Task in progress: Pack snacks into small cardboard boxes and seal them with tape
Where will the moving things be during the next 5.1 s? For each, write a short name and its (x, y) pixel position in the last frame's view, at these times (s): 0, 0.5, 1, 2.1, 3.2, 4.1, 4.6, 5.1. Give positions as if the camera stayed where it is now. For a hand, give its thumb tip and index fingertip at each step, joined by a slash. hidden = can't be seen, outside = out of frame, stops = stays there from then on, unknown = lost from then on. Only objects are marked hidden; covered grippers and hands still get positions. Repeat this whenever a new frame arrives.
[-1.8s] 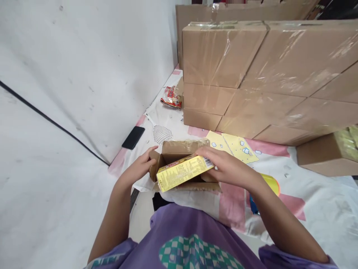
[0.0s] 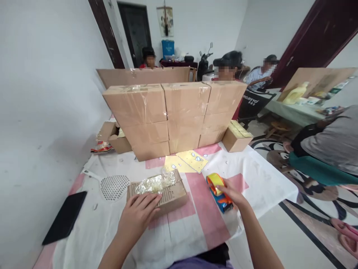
orange and blue tape dispenser: (219, 192) (200, 200) (208, 193) (214, 215) (208, 186) stops
left hand: (156, 204)/(162, 195) (201, 213)/(202, 210) (206, 215)/(210, 223) (193, 250)/(196, 255) (166, 221)/(165, 202) (167, 205)/(171, 195) (167, 205)/(171, 195) (163, 206)/(168, 195)
right hand: (216, 183)/(213, 182) (203, 193)/(193, 190) unknown

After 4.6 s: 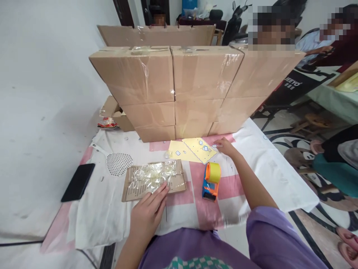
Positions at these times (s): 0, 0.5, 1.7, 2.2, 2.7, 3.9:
small cardboard box with printed flaps: (154, 180) (153, 178) (151, 183) (148, 179) (217, 143) (256, 129)
small white and blue sticker: (215, 146) (211, 156) (178, 178) hidden hidden (256, 138)
left hand: (164, 197)/(169, 188) (160, 196)/(166, 187) (162, 202)/(167, 193) (118, 194)/(117, 187) (211, 134)/(208, 125) (98, 138)/(100, 139)
right hand: (218, 147)/(215, 145) (210, 154)/(211, 159) (179, 176)/(176, 178) (180, 183)/(173, 175) (254, 185)/(243, 173) (183, 139)/(180, 138)

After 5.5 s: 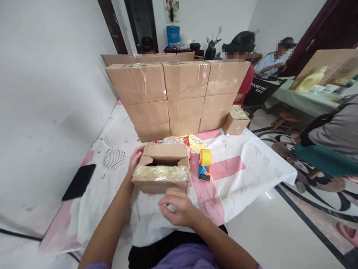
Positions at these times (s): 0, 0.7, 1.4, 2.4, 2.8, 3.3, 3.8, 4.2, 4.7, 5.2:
orange and blue tape dispenser: (205, 165) (205, 165) (205, 165) (205, 165) (205, 165) (205, 165) (205, 165) (205, 165) (202, 171) (206, 184)
small cardboard box with yellowish tape: (162, 168) (169, 175) (170, 182) (162, 178) (163, 179) (163, 184) (164, 180) (161, 177) (163, 176) (163, 179)
red and clear rice cracker bag: (178, 140) (171, 141) (172, 157) (164, 163) (167, 169) (165, 175) hidden hidden hidden hidden
left hand: (134, 147)/(140, 147) (162, 184)/(158, 167) (162, 197)/(162, 175) (152, 170)/(151, 154) (161, 174)/(162, 165) (156, 192)/(153, 184) (159, 167)/(158, 167) (165, 180)/(162, 169) (177, 179)/(180, 173) (207, 210)/(207, 214)
right hand: (164, 207)/(162, 206) (171, 143)/(176, 142) (188, 147)/(189, 143) (176, 154)/(180, 145) (175, 149)/(173, 146) (181, 168)/(174, 171) (185, 169)/(183, 158) (207, 163)/(209, 156) (203, 170)/(200, 165) (217, 184)/(207, 181)

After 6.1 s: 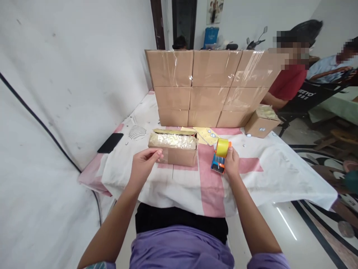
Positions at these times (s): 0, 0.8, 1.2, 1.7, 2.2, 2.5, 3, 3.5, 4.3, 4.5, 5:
left hand: (162, 152)/(163, 152) (164, 141)/(161, 128) (179, 151)/(179, 139) (177, 150)/(181, 145) (178, 149)/(181, 144) (178, 149)/(181, 143) (178, 149)/(183, 142) (179, 149)/(182, 142) (174, 153)/(179, 146) stops
right hand: (231, 144)/(223, 150) (189, 128)/(191, 134) (180, 135)/(183, 136) (218, 129)/(216, 129) (216, 136)/(215, 136) (217, 134)/(214, 134) (210, 132)/(209, 130) (212, 131)/(211, 131) (198, 152)/(194, 148) (199, 155)/(194, 150) (197, 156)/(193, 150)

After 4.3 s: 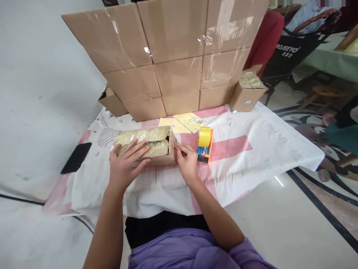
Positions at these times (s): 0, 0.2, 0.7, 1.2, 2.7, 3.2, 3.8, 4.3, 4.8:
small cardboard box with yellowish tape: (144, 146) (145, 147) (145, 147) (145, 147) (218, 97) (269, 95) (251, 91) stops
left hand: (147, 158)/(151, 148) (148, 159)/(152, 149) (149, 157)/(153, 147) (149, 156)/(153, 147) (194, 78)/(192, 79) (251, 91)/(251, 80) (129, 127)/(128, 127) (107, 149)/(110, 148) (104, 150)/(108, 149)
right hand: (177, 149)/(172, 145) (179, 151)/(173, 146) (178, 152)/(172, 147) (177, 153)/(171, 146) (234, 116)/(275, 98) (265, 104)/(305, 95) (259, 103)/(259, 97) (204, 113)/(198, 112) (200, 114)/(189, 109)

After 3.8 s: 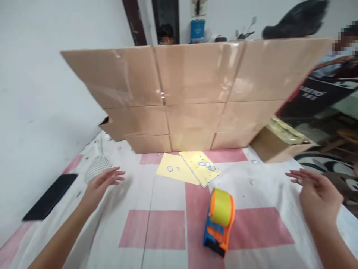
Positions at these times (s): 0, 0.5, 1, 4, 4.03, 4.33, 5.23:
orange and blue tape dispenser: (219, 221) (219, 221) (219, 221) (219, 221) (219, 221) (245, 233) (234, 196)
small open cardboard box: (111, 129) (111, 129) (111, 129) (135, 210) (136, 212) (137, 207) (140, 211)
left hand: (120, 174)/(121, 169) (86, 199)/(93, 193) (82, 200)/(90, 194) unknown
right hand: (301, 175)/(297, 163) (217, 161)/(210, 157) (212, 162)/(199, 152) outside outside (239, 250)/(253, 239) (201, 215)/(194, 201)

